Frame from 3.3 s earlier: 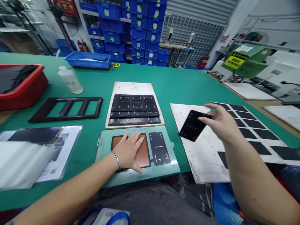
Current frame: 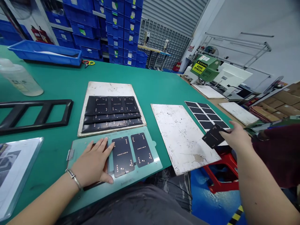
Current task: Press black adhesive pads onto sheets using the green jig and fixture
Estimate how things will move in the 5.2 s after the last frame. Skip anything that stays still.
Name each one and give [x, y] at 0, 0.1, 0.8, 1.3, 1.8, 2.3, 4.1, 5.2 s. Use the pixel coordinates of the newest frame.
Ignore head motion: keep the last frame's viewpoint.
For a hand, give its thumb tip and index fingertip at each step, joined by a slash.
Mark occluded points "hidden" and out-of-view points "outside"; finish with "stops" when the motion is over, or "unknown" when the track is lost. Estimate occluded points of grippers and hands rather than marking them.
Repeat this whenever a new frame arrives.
green hinged jig lid with three windows: [115, 164] [115, 164] [115, 164] [115, 164] [115, 164] [115, 164] outside outside
black adhesive pad: [214, 136] [193, 126] [84, 171] [90, 170] [96, 170] stops
left hand: [112, 183]/[113, 144] [112, 185]/[112, 144] [96, 202]/[82, 167] [96, 204]/[81, 167] [93, 207]/[91, 168] [116, 211]/[116, 170] outside/[0, 217] [49, 201]/[61, 179]
right hand: [217, 129]/[226, 121] [200, 121]/[206, 111] [92, 151]/[90, 141] [93, 151]/[92, 146] [101, 157]/[96, 146] [133, 160]/[134, 143] [112, 164]/[113, 143] [79, 161]/[84, 166]

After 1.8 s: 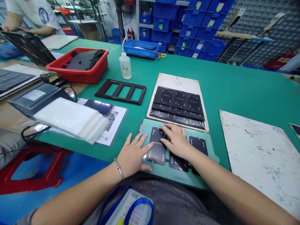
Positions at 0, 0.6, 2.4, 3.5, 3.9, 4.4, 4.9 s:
green hinged jig lid with three windows: [177, 153] [177, 153] [80, 120] [81, 125] stops
left hand: [150, 172]/[154, 143] [166, 190]/[172, 157] [110, 147]/[115, 142] [138, 151]/[139, 140] [143, 151]/[139, 135] [140, 148]/[138, 136] unknown
right hand: [163, 138]/[160, 128] [189, 158]/[191, 142] [174, 150]/[174, 132] [149, 134]/[148, 138] [141, 134]/[145, 136] [148, 133]/[148, 138] [181, 187]/[180, 196]

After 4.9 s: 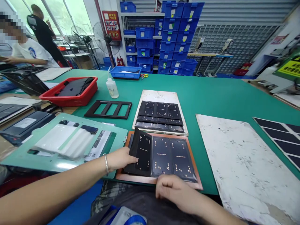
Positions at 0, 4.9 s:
white board carrying black pads: [283, 139] [248, 162]
right hand: [156, 185]/[157, 195] [247, 210]/[248, 214]

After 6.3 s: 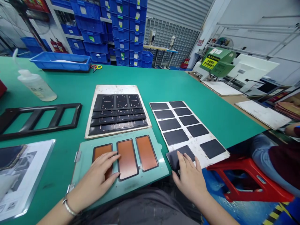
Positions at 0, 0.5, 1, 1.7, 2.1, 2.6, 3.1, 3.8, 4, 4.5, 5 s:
black adhesive pad: [180, 157] [194, 140] [151, 151] [148, 152] [147, 154] [144, 155] stops
black adhesive pad: [176, 137] [176, 137] [176, 137] [176, 137] [176, 137] [176, 137] [173, 138] [127, 158] [124, 160] stops
left hand: [116, 173]/[121, 156] [122, 174]/[121, 147] [124, 191]/[123, 146] [125, 190]/[124, 146] [123, 192]/[124, 146] [123, 190]/[123, 146] [123, 190]/[123, 147] [118, 189]/[115, 148] [118, 190]/[115, 148] unknown
right hand: [176, 170]/[177, 153] [196, 137]/[196, 122] [150, 137]/[147, 125] [147, 139]/[144, 135] [145, 155]/[140, 141] [154, 145]/[150, 139] [167, 145]/[172, 132] [129, 143]/[128, 137] [125, 145]/[123, 140] [125, 145]/[123, 141] [123, 172]/[120, 153]

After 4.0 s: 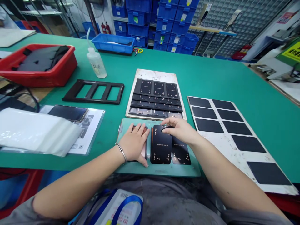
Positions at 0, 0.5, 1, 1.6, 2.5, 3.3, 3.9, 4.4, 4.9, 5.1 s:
black adhesive pad: [209, 126] [209, 126] [209, 126] [208, 124] [173, 118] [136, 144] stops
right hand: [163, 131]/[160, 125] [162, 130]/[160, 126] [154, 154]/[153, 136] [193, 124]/[211, 117] [186, 108]/[186, 97] [138, 129]/[138, 126] [140, 143]/[136, 133] [141, 158]/[138, 144] [180, 153]/[183, 129] [181, 151]/[186, 126]

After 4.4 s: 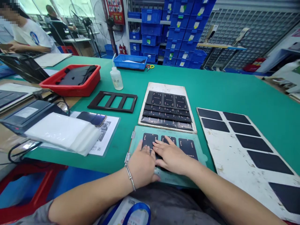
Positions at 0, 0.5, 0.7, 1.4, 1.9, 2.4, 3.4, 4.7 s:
green hinged jig lid with three windows: [168, 154] [168, 154] [168, 154] [73, 128] [77, 133] stops
black adhesive pad: [188, 151] [188, 151] [188, 151] [188, 151] [188, 151] [188, 151] [188, 151] [200, 158]
black adhesive pad: [168, 147] [168, 147] [168, 147] [168, 147] [168, 147] [168, 147] [168, 147] [180, 152]
black adhesive pad: [149, 145] [149, 145] [149, 145] [149, 145] [149, 145] [149, 145] [148, 159] [172, 142]
glossy black sheet: hidden hidden hidden [164, 153] [164, 153] [164, 154] [167, 156] [176, 150]
left hand: [161, 182]/[155, 151] [163, 196]/[168, 161] [161, 193]/[168, 161] [109, 160]/[112, 154] [116, 180]/[127, 170] [126, 160]/[131, 150] [130, 163]/[132, 151] [182, 150]/[180, 141]
right hand: [153, 163]/[150, 150] [191, 163]/[194, 139] [192, 161]/[196, 136] [168, 161]/[166, 142] [137, 156]/[140, 137] [133, 141]/[139, 144] [137, 143]/[139, 146] [208, 169]/[198, 170]

